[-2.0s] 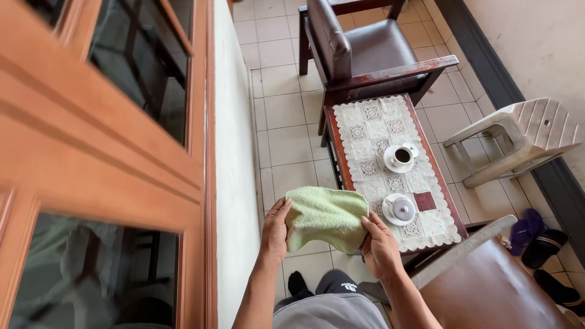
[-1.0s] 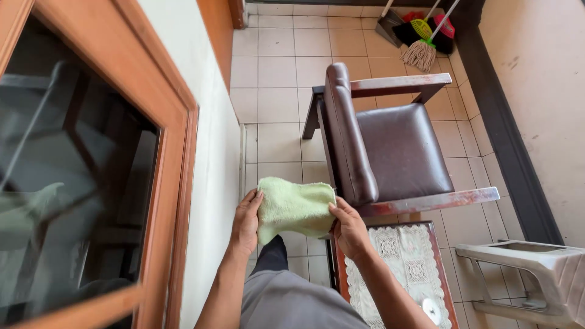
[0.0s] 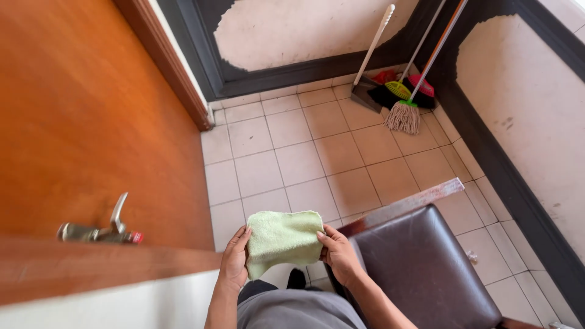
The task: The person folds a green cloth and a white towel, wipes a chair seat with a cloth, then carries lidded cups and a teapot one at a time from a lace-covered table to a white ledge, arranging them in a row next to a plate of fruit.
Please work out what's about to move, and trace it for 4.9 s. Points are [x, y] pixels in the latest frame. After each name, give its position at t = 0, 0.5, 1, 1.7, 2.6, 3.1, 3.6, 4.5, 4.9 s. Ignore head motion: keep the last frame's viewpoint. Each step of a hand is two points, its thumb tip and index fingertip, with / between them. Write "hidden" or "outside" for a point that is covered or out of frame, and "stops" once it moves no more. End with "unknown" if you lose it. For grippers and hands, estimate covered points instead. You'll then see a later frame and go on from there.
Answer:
light green cloth: [283, 239] [298, 145] [346, 118] [458, 69] [539, 20] [575, 7] [577, 7] outside outside
left hand: [248, 229]/[256, 225] [278, 121]/[285, 123] [348, 82]/[352, 90] [458, 36]/[459, 42] outside outside outside outside outside
right hand: [320, 232]/[310, 226] [327, 138]/[321, 136] [367, 120]/[365, 120] [487, 65]/[483, 67] [572, 14]/[571, 17] outside outside outside outside

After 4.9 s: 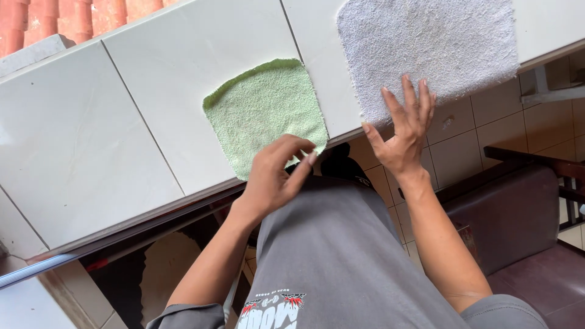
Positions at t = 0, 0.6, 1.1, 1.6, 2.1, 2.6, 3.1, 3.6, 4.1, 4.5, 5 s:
white towel: [428, 50] [397, 73] [398, 197] [462, 259] [548, 235] outside outside outside outside outside outside
left hand: [314, 156]/[313, 149] [369, 140]/[388, 145] [407, 173]/[433, 188] [563, 280]/[562, 307] outside outside outside outside outside outside outside
right hand: [363, 123]/[386, 88] [404, 150]/[392, 131] [429, 272]/[424, 254] [466, 299]/[454, 285] outside outside outside outside outside outside outside

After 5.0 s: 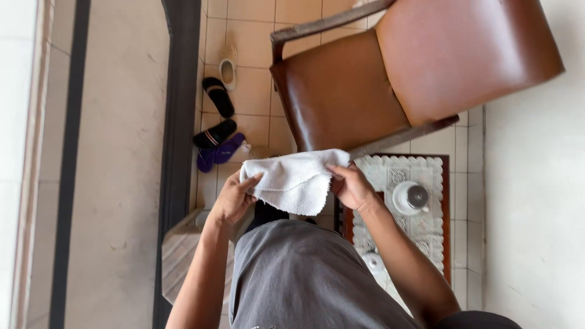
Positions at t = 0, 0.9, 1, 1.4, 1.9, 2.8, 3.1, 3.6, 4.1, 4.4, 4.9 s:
white towel: [294, 180] [244, 29] [253, 22] [264, 2] outside outside outside outside outside outside outside
left hand: [259, 173]/[265, 170] outside outside outside outside outside outside outside outside outside outside
right hand: [333, 163]/[331, 161] [261, 30]/[272, 22] outside outside outside outside outside outside outside outside outside

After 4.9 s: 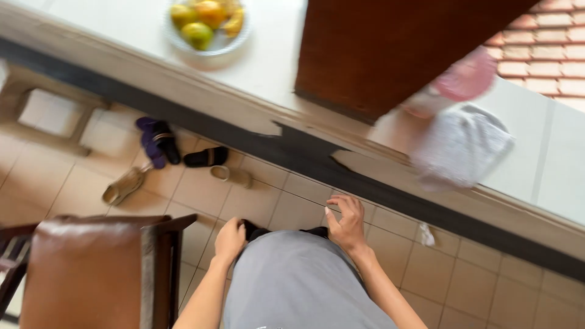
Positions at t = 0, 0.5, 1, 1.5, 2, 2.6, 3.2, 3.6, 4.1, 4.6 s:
left hand: [243, 224]/[242, 222] [175, 269]/[177, 274] [170, 278]/[176, 282] [86, 226]/[94, 230] [114, 241]/[127, 241] [19, 258]/[30, 253] outside outside outside outside
right hand: [328, 211]/[329, 203] [190, 215]/[186, 205] [114, 179]/[111, 173] [28, 126]/[23, 121] outside outside outside outside outside outside

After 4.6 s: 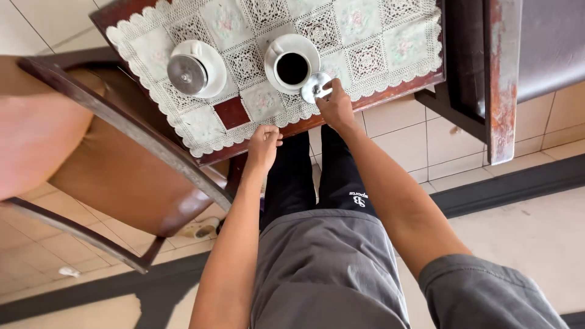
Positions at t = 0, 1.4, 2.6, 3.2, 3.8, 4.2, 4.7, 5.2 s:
white cup with saucer: [292, 66] [292, 66] [291, 53] [290, 59] [322, 116] [373, 184] [403, 297] outside
round metal lid with knob: [316, 88] [294, 62] [295, 63] [293, 70] [325, 127] [371, 193] [402, 300] outside
left hand: [277, 130]/[279, 130] [273, 98]/[277, 99] [277, 63]/[266, 65] [277, 69]/[269, 68] [315, 130]/[294, 115] [378, 208]/[356, 176] outside/[414, 291] outside
right hand: [316, 99]/[325, 89] [294, 64]/[299, 61] [296, 45]/[312, 28] [294, 53]/[306, 42] [345, 121]/[350, 106] [410, 218]/[408, 194] outside/[423, 323] outside

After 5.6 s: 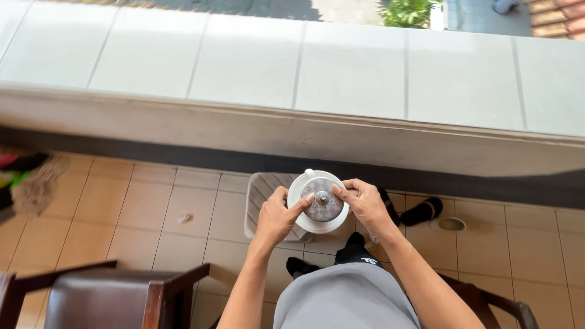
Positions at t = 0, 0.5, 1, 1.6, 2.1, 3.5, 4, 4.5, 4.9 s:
white cup with saucer: [318, 201] [445, 167] [537, 130] [547, 114] [574, 99] outside stops
round metal lid with knob: [322, 199] [459, 163] [556, 124] [566, 104] outside outside stops
left hand: [312, 196]/[295, 202] [459, 154]/[425, 160] [564, 113]/[513, 120] [566, 95]/[523, 101] outside/[550, 84] outside/[583, 70] outside [584, 71]/[565, 81] [509, 188]/[505, 186]
right hand: [335, 187]/[335, 187] [480, 155]/[469, 160] outside/[567, 127] outside/[575, 111] outside outside outside [495, 211]/[490, 212] [391, 303]/[386, 302]

